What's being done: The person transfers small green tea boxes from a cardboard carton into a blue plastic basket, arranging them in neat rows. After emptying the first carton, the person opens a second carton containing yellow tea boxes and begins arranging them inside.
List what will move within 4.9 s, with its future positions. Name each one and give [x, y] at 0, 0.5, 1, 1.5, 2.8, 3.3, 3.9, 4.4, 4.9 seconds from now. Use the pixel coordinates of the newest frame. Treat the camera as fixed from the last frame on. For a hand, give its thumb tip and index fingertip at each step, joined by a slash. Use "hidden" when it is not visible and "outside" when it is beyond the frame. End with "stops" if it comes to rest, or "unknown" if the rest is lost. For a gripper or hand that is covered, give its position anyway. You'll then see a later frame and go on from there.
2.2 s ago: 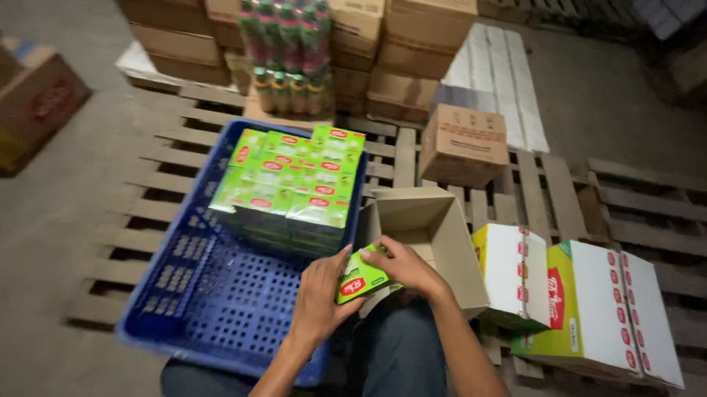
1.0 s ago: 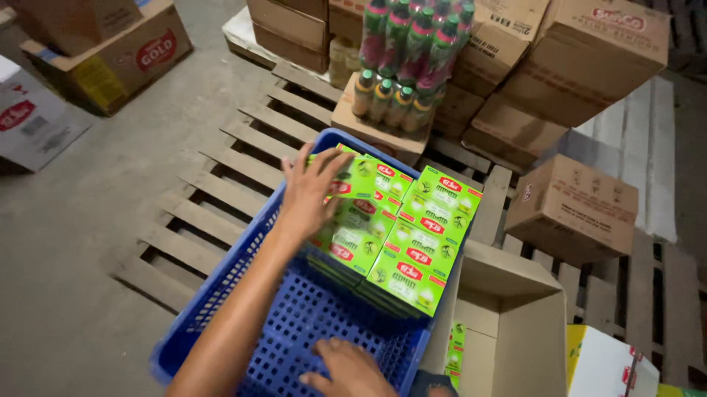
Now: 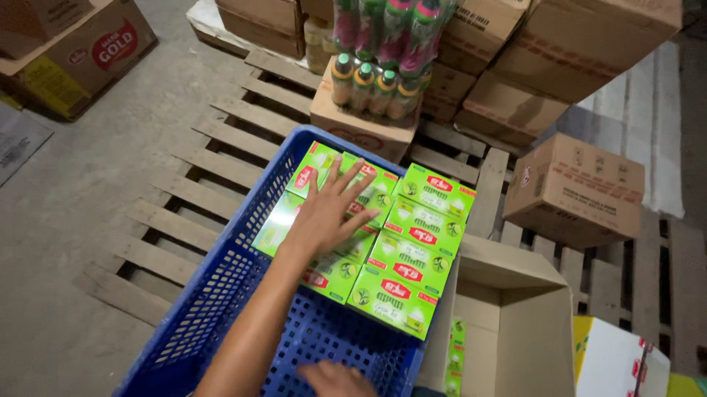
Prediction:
small green tea box: hidden hidden hidden hidden [432, 329] [437, 331] [438, 330] [461, 337] outside
left hand: [378, 213]/[377, 173] [355, 270]/[352, 215] [382, 269]/[374, 215] [381, 267]/[376, 214] outside/[347, 379] unknown
right hand: outside/[298, 371] [461, 264]/[478, 252] [418, 237]/[466, 225] [418, 239]/[466, 223] [450, 347]/[461, 348] [445, 325]/[462, 333] [442, 323]/[456, 320] [479, 338]/[482, 330] [451, 387]/[445, 368]

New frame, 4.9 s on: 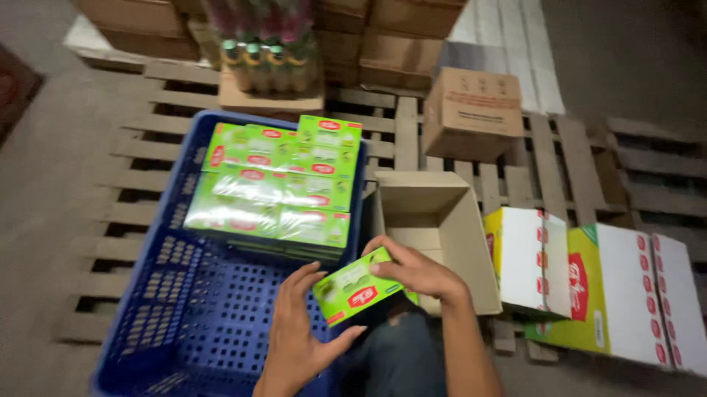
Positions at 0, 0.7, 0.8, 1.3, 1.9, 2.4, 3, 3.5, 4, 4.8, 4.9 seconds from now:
small green tea box: [357, 287] [250, 214] [252, 173] [280, 111] [278, 119] [275, 120] [274, 121] stops
left hand: [359, 327]/[321, 276] [251, 243]/[226, 191] [241, 203]/[229, 151] [250, 126]/[279, 90] [291, 126]/[284, 98] [311, 138]/[299, 104] [319, 134]/[307, 109] [249, 136]/[226, 122] [251, 146]/[229, 142] [249, 145]/[229, 148] [249, 145]/[229, 148]
right hand: [371, 267]/[368, 259] [338, 234]/[336, 224] [336, 236]/[337, 222] [345, 232]/[344, 226] [336, 236]/[339, 223] [330, 236]/[334, 223] [325, 235]/[325, 223] [345, 204]/[373, 186] [328, 205]/[359, 185] [322, 199]/[354, 173] [322, 199]/[355, 174]

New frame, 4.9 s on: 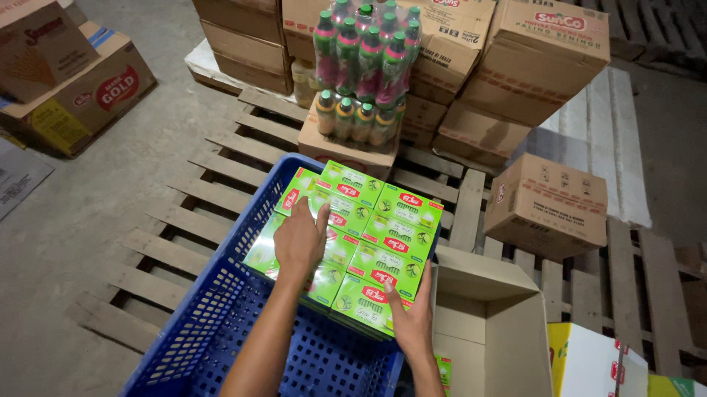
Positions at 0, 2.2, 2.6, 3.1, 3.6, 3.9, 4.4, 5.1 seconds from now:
small green tea box: hidden [418, 370] [429, 375] [434, 376] [438, 371] [439, 379] [432, 367] [473, 360]
left hand: [327, 204]/[305, 198] [358, 377]/[353, 377] [391, 367]/[325, 339] [382, 321]/[319, 316] [364, 337]/[312, 325] outside [415, 392]/[424, 379] outside/[450, 365]
right hand: [389, 282]/[426, 259] [431, 353]/[440, 362] [433, 352]/[443, 362] [434, 354]/[434, 375] [435, 352]/[435, 364] [435, 366]/[433, 376] [433, 357]/[451, 360] [502, 357]/[491, 312]

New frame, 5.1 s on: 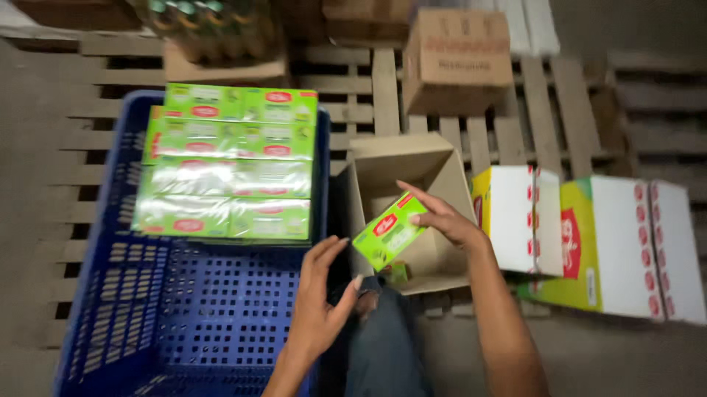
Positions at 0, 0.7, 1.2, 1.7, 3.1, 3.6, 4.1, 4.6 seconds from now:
small green tea box: [390, 230] [263, 310] [134, 180] [182, 109] [198, 114] [199, 113] [154, 112] [138, 112]
left hand: [356, 279]/[345, 243] [219, 360]/[178, 319] [90, 211]/[17, 197] [154, 113]/[125, 91] [140, 108]/[160, 125] [145, 111]/[138, 106] [78, 120]/[60, 99] [368, 237]/[375, 207]
right hand: [410, 218]/[400, 183] [240, 279]/[227, 245] [192, 255]/[173, 203] [218, 252]/[191, 200] [212, 243]/[184, 199] [213, 242]/[182, 198] [221, 204]/[219, 161] [412, 214]/[416, 203]

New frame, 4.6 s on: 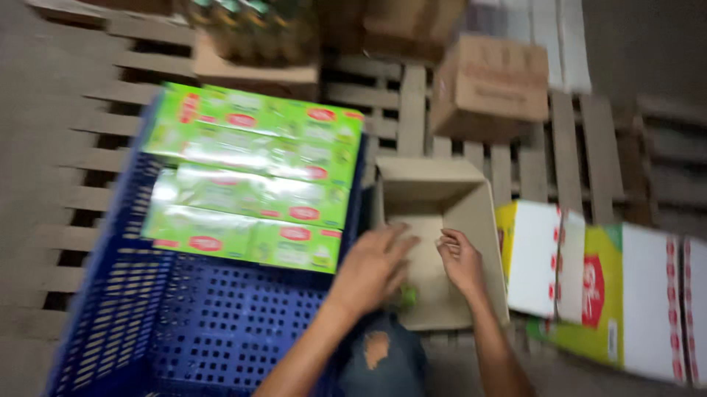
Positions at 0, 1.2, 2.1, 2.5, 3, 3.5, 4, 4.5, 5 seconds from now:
small green tea box: [407, 294] [398, 278] [428, 251] [448, 272] [265, 396] [56, 269] [119, 191] [139, 179] [149, 181]
left hand: [405, 271]/[416, 240] [406, 241]/[412, 237] [409, 247]/[410, 235] [437, 300]/[417, 214] [301, 371]/[263, 310] [116, 270]/[73, 232] [163, 193]/[146, 166] [158, 171]/[112, 127] [165, 159]/[168, 139]
right hand: [439, 243]/[444, 231] [394, 270]/[407, 274] [427, 251]/[417, 233] [437, 236]/[424, 219] [295, 272]/[296, 253] [240, 266]/[240, 212] [243, 267]/[242, 211] [249, 265]/[242, 208] [249, 255]/[230, 215]

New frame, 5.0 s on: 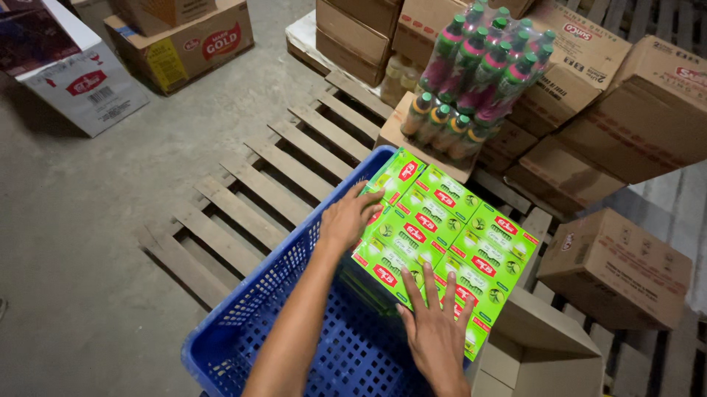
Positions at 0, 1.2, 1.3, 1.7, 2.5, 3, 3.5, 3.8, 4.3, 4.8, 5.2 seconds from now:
left hand: [381, 205]/[383, 191] [406, 242]/[407, 207] [406, 240]/[407, 207] [402, 236]/[407, 208] [442, 274]/[446, 240] [353, 285]/[365, 299] [377, 280]/[389, 266] [355, 283]/[362, 301] [372, 278]/[394, 276] [384, 278]/[345, 268] [416, 297]/[394, 264]
right hand: [396, 308]/[404, 270] [391, 302]/[410, 264] [391, 303]/[410, 263] [387, 304]/[416, 261] [395, 319]/[453, 264] [451, 297]/[480, 268] [432, 294]/[460, 269] [439, 295]/[458, 269] stops

